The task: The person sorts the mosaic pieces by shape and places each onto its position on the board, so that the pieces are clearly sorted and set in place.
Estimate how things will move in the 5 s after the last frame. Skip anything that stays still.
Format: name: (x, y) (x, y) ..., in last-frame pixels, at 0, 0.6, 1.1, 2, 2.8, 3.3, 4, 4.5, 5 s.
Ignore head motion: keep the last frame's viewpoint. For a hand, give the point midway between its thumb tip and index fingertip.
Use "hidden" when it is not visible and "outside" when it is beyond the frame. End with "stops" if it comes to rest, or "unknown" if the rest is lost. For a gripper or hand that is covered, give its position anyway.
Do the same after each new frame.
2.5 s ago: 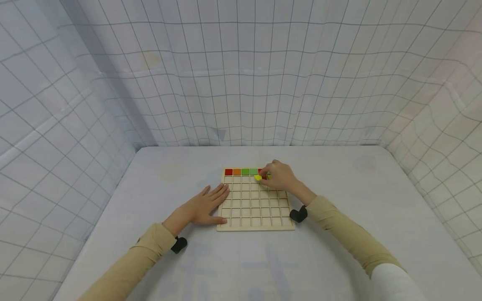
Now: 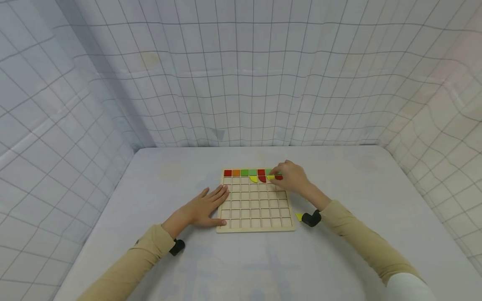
yellow quarter-circle mosaic piece: (309, 198) (309, 198) (309, 198) (309, 197) (310, 201) (310, 200) (304, 196) (293, 189) (280, 184)
right hand: (263, 178) (279, 181) (291, 187) (300, 196) (302, 201) (304, 201) (297, 196) (286, 189) (274, 186)

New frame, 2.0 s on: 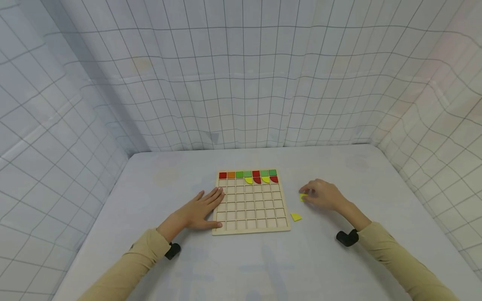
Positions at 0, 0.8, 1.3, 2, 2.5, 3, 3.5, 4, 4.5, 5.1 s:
yellow quarter-circle mosaic piece: (304, 196) (304, 201) (304, 200) (298, 195) (287, 189) (275, 185) (264, 183) (254, 182) (247, 181) (241, 181)
right hand: (294, 196) (297, 201) (299, 201) (292, 196) (280, 190) (269, 187) (258, 185) (249, 183) (241, 181) (235, 182)

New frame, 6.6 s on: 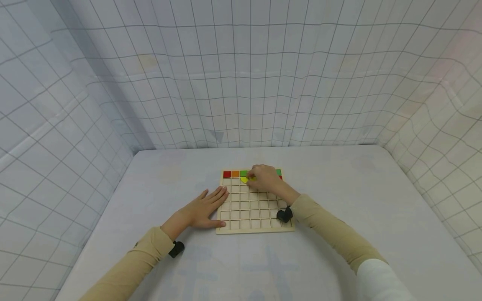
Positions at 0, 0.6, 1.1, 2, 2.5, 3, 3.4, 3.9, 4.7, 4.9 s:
right hand: (239, 181) (247, 182) (258, 186) (283, 195) (288, 205) (290, 216) (291, 219) (293, 211) (300, 212) (297, 213)

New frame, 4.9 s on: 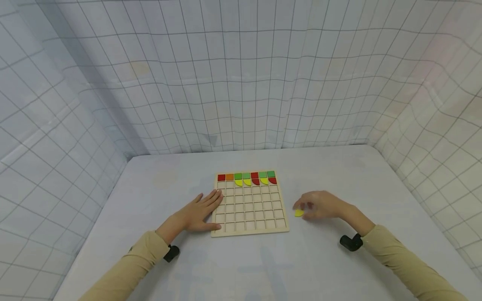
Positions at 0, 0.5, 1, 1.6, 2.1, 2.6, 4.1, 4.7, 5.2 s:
yellow quarter-circle mosaic piece: (299, 213) (300, 213) (301, 211) (296, 205) (289, 198) (277, 193) (239, 181) (232, 181) (230, 182)
right hand: (291, 214) (294, 214) (295, 213) (291, 207) (283, 199) (271, 194) (234, 183) (225, 183) (224, 183)

